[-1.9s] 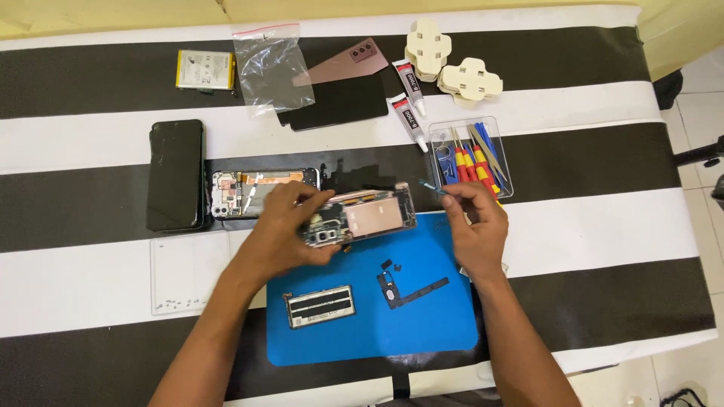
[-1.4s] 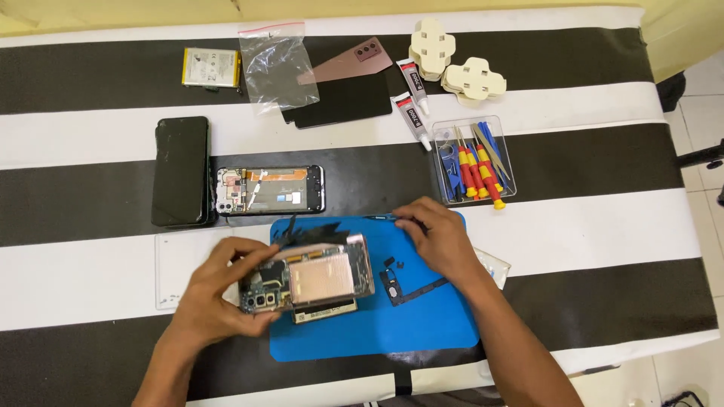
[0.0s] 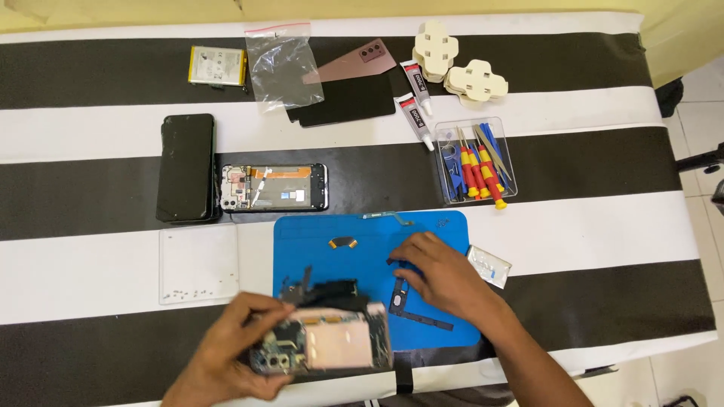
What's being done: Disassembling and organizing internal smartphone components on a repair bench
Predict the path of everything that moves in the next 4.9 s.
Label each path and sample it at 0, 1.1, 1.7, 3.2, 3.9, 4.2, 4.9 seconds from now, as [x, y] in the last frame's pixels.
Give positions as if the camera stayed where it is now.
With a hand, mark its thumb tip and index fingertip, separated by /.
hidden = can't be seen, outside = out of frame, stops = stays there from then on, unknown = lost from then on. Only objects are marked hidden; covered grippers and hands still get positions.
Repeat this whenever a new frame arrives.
opened pink phone chassis: [320, 343] [351, 319] stops
long silver battery with black strips on one side: hidden [411, 205] [418, 216] [374, 181] stops
short silver battery with printed label: [489, 266] [489, 266] [489, 266] [489, 266] [489, 253] [420, 286] [364, 326]
left hand: [290, 375]/[291, 307] [324, 349]/[328, 291] [323, 352]/[328, 282] [317, 277]/[320, 258] stops
right hand: [396, 276]/[389, 259] [426, 225]/[430, 213] [443, 231]/[438, 220] [420, 185]/[404, 170] [504, 254]/[492, 253] [437, 297]/[423, 286] [373, 318]/[365, 305]

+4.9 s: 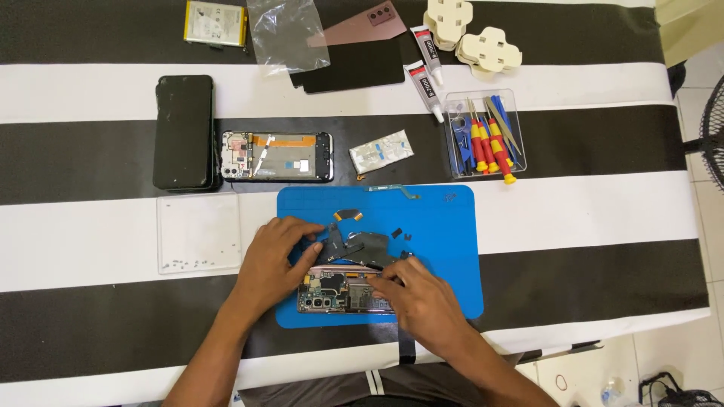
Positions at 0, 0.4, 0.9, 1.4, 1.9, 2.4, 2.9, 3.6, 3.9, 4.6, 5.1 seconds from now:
opened pink phone chassis: [353, 291] [353, 291] [353, 291] [353, 291] [353, 290] [363, 283] stops
short silver battery with printed label: [371, 295] [375, 295] [372, 295] [370, 296] [371, 295] [381, 283] stops
left hand: [319, 248]/[323, 228] [320, 243]/[323, 229] [319, 247]/[322, 228] [319, 248]/[321, 229] [320, 328]/[309, 252] [331, 316]/[319, 255] [332, 316]/[324, 258] [343, 316]/[336, 264] [357, 316]/[359, 280] [350, 313]/[346, 265] [353, 310]/[361, 282]
right hand: [378, 289]/[370, 277] [385, 284]/[380, 282] [373, 295]/[372, 277] [380, 311]/[380, 275] [397, 320]/[407, 261] [387, 303]/[387, 272] [387, 296]/[378, 268] [416, 299]/[418, 270] [399, 304]/[397, 276] [405, 306]/[411, 253] [411, 304]/[408, 284]

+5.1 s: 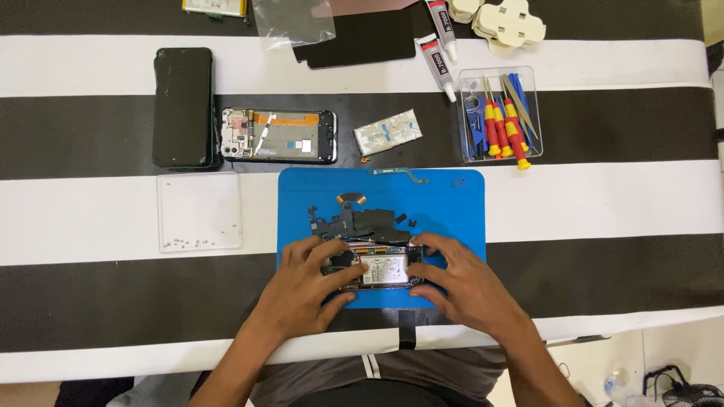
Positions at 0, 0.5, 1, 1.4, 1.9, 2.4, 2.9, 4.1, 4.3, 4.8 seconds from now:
thin teal flex cable: [399, 172] [399, 172] [399, 172] [399, 172] [399, 172] [399, 172] [403, 167] [381, 262] [380, 260] [395, 234]
left hand: [353, 296]/[361, 268] [354, 293]/[357, 261] [354, 293]/[358, 261] [354, 293]/[358, 259] [371, 302]/[383, 276] [376, 294]/[383, 275] [359, 289]/[367, 274] [345, 264]/[346, 259] [332, 258]/[339, 250] [329, 257]/[346, 253]
right hand: [412, 292]/[409, 272] [413, 276]/[413, 248] [411, 259]/[409, 243] [425, 272]/[408, 263] [419, 270]/[407, 256] [432, 240]/[428, 222] [422, 184]/[418, 172] [402, 272]/[398, 268] [401, 274]/[396, 266] [426, 241]/[417, 238]

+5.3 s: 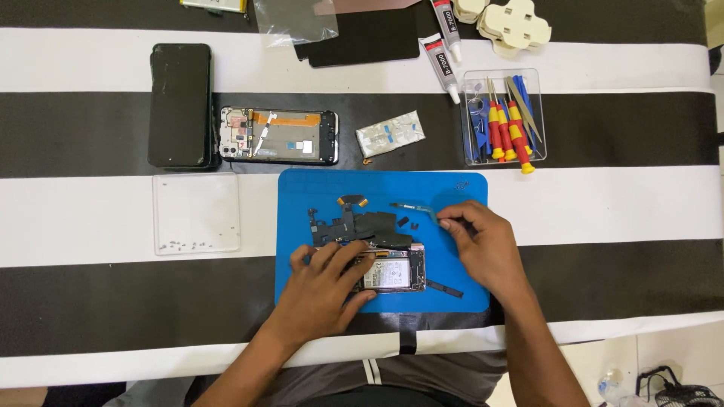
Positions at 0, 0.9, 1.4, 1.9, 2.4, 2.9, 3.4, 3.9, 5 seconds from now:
short silver battery with printed label: [386, 272] [384, 277] [387, 299] [389, 304] [422, 283] [386, 273] [384, 275] [385, 294] [383, 274]
left hand: [373, 293]/[370, 260] [372, 296]/[367, 259] [352, 287]/[357, 272] [350, 283]/[359, 274] [348, 281]/[356, 273] [346, 276]/[357, 264] [350, 273]/[357, 262] [339, 277]/[358, 267] [345, 277]/[363, 268]
right hand: [444, 222]/[436, 213] [384, 279]/[385, 263] [395, 302]/[395, 300] [400, 308]/[404, 305] [440, 277]/[441, 279] [388, 282]/[388, 264] [385, 281]/[386, 259] [390, 307]/[391, 298] [385, 284]/[387, 256]

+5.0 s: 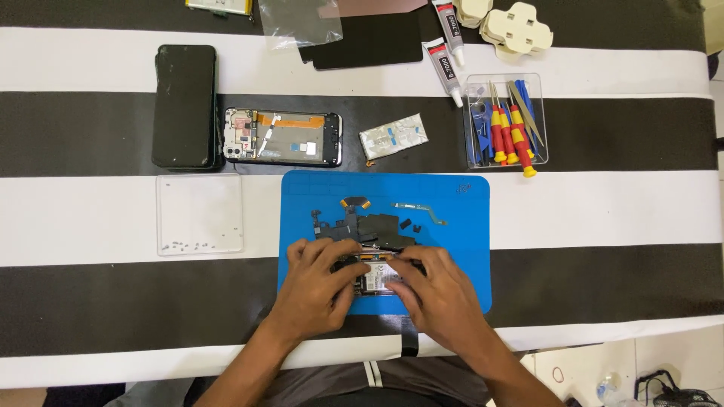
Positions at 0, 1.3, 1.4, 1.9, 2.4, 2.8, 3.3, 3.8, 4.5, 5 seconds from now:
left hand: [348, 278]/[366, 269] [356, 292]/[354, 261] [356, 292]/[354, 264] [359, 294]/[353, 259] [360, 294]/[355, 261] [363, 297]/[363, 262] [379, 290]/[389, 268] [381, 285]/[391, 266] [380, 281]/[391, 265] [368, 288]/[391, 266]
right hand: [388, 285]/[390, 257] [382, 281]/[378, 251] [381, 281]/[377, 253] [381, 279]/[377, 252] [383, 280]/[375, 253] [430, 270]/[426, 257] [421, 283]/[420, 262] [411, 290]/[412, 260] [416, 291]/[416, 269] [411, 284]/[400, 265]

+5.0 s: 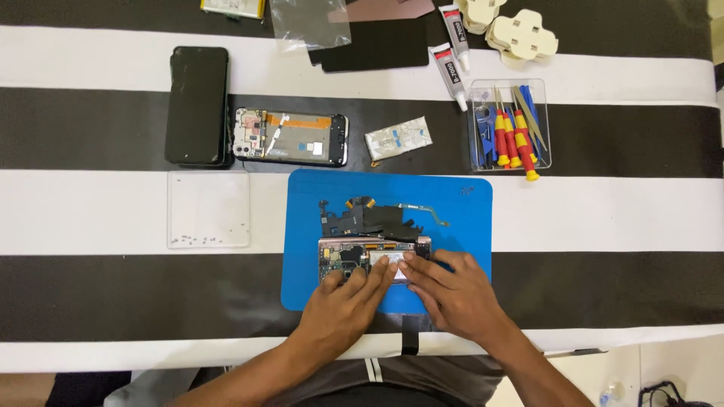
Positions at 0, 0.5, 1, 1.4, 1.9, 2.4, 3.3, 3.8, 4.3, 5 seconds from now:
left hand: [370, 288]/[392, 266] [374, 323]/[381, 307] [388, 319]/[389, 285] [385, 316]/[390, 279] [386, 316]/[390, 279] [386, 315]/[390, 277] [387, 315]/[391, 278] [388, 314]/[390, 281] [341, 294]/[324, 242] [346, 289]/[350, 279]
right hand: [412, 285]/[402, 265] [406, 288]/[400, 266] [409, 285]/[394, 272] [404, 284]/[395, 272] [393, 270]/[373, 258] [393, 272]/[368, 259] [393, 275]/[370, 256] [388, 270]/[367, 258] [407, 296]/[414, 244] [379, 291]/[365, 281]

